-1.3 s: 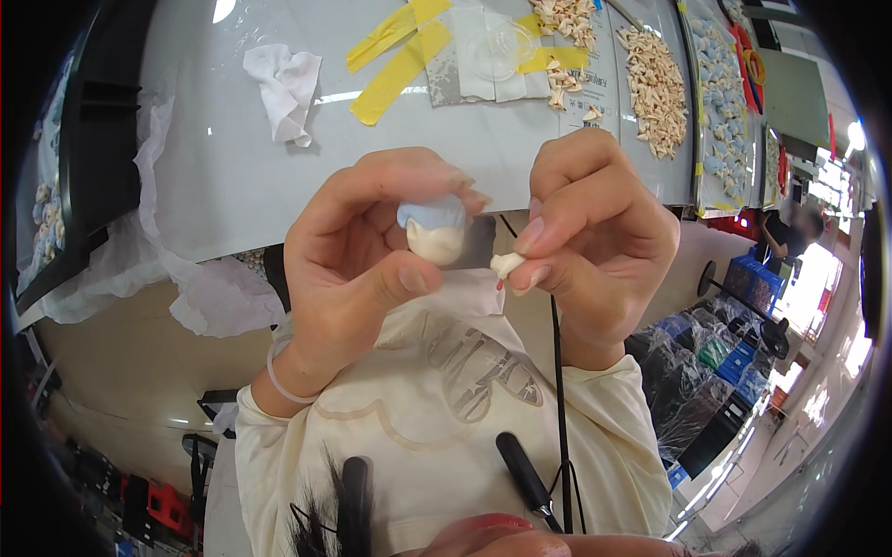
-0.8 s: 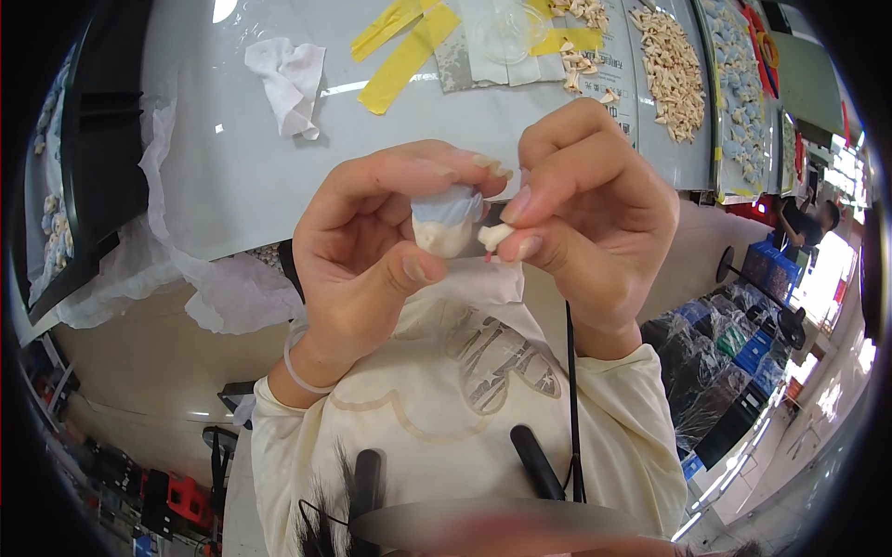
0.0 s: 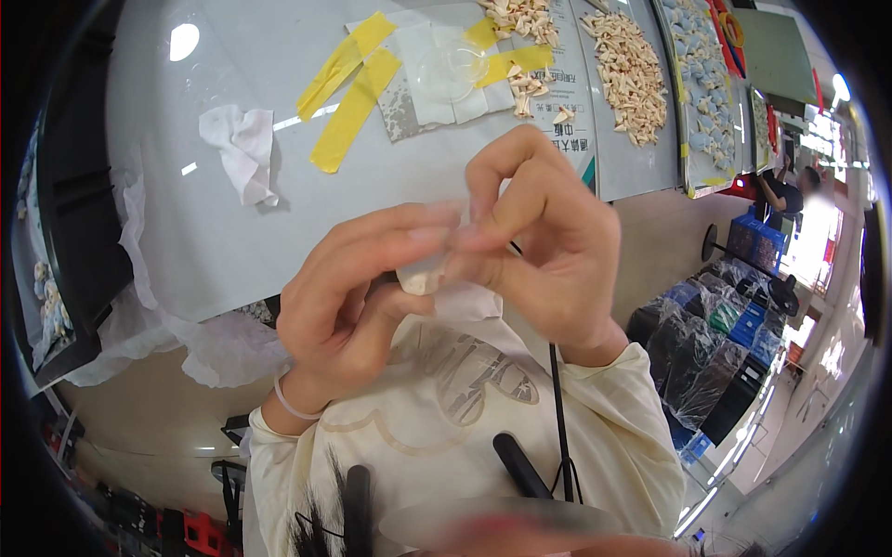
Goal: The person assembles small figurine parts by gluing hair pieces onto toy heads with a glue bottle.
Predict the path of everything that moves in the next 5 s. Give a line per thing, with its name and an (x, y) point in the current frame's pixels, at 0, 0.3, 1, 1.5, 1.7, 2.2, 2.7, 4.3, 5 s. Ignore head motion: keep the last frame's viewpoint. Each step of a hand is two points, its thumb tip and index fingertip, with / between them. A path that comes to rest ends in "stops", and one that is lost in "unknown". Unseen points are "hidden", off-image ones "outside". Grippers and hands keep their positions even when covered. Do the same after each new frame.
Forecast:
toy head with blue hair: (424, 270) (335, 196) (355, 189) (370, 216) (357, 209) (369, 204) (356, 194) (419, 293) (419, 263)
small cream pointed piece with red mark: (383, 216) (361, 188) (384, 181) (396, 222) (378, 225) hidden hidden hidden hidden
small cream figurine piece: hidden hidden hidden (555, 78) (523, 55) (454, 58) (468, 49) (451, 289) hidden
left hand: (417, 280)/(412, 229) (335, 235)/(319, 157) (358, 226)/(344, 155) (383, 262)/(356, 168) (333, 233)/(371, 163) (369, 250)/(384, 164) (358, 232)/(365, 150) (441, 325)/(412, 261) (401, 302)/(424, 186)
right hand: (460, 256)/(491, 245) (595, 55)/(601, 39) (611, 63)/(616, 51) (567, 73)/(566, 44) (545, 52)/(543, 26) (479, 28)/(475, 15) (508, 38)/(498, 32) (447, 315)/(463, 255) (451, 257)/(428, 221)

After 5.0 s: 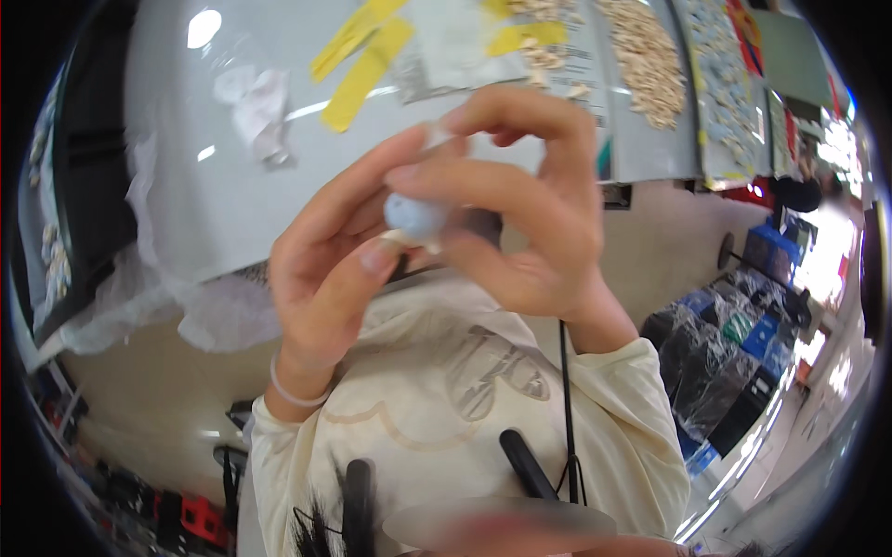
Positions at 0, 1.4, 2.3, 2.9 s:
toy head with blue hair: (414, 219) (717, 94) hidden hidden
toy head with blue hair: hidden hidden (62, 256) (157, 313)
left hand: (392, 254)/(421, 141) (269, 251)/(302, 213) (61, 267)/(58, 225) (165, 391)/(155, 322)
right hand: (451, 220)/(423, 173) (713, 82)/(719, 75) (648, 50)/(650, 40) (651, 34)/(642, 11)

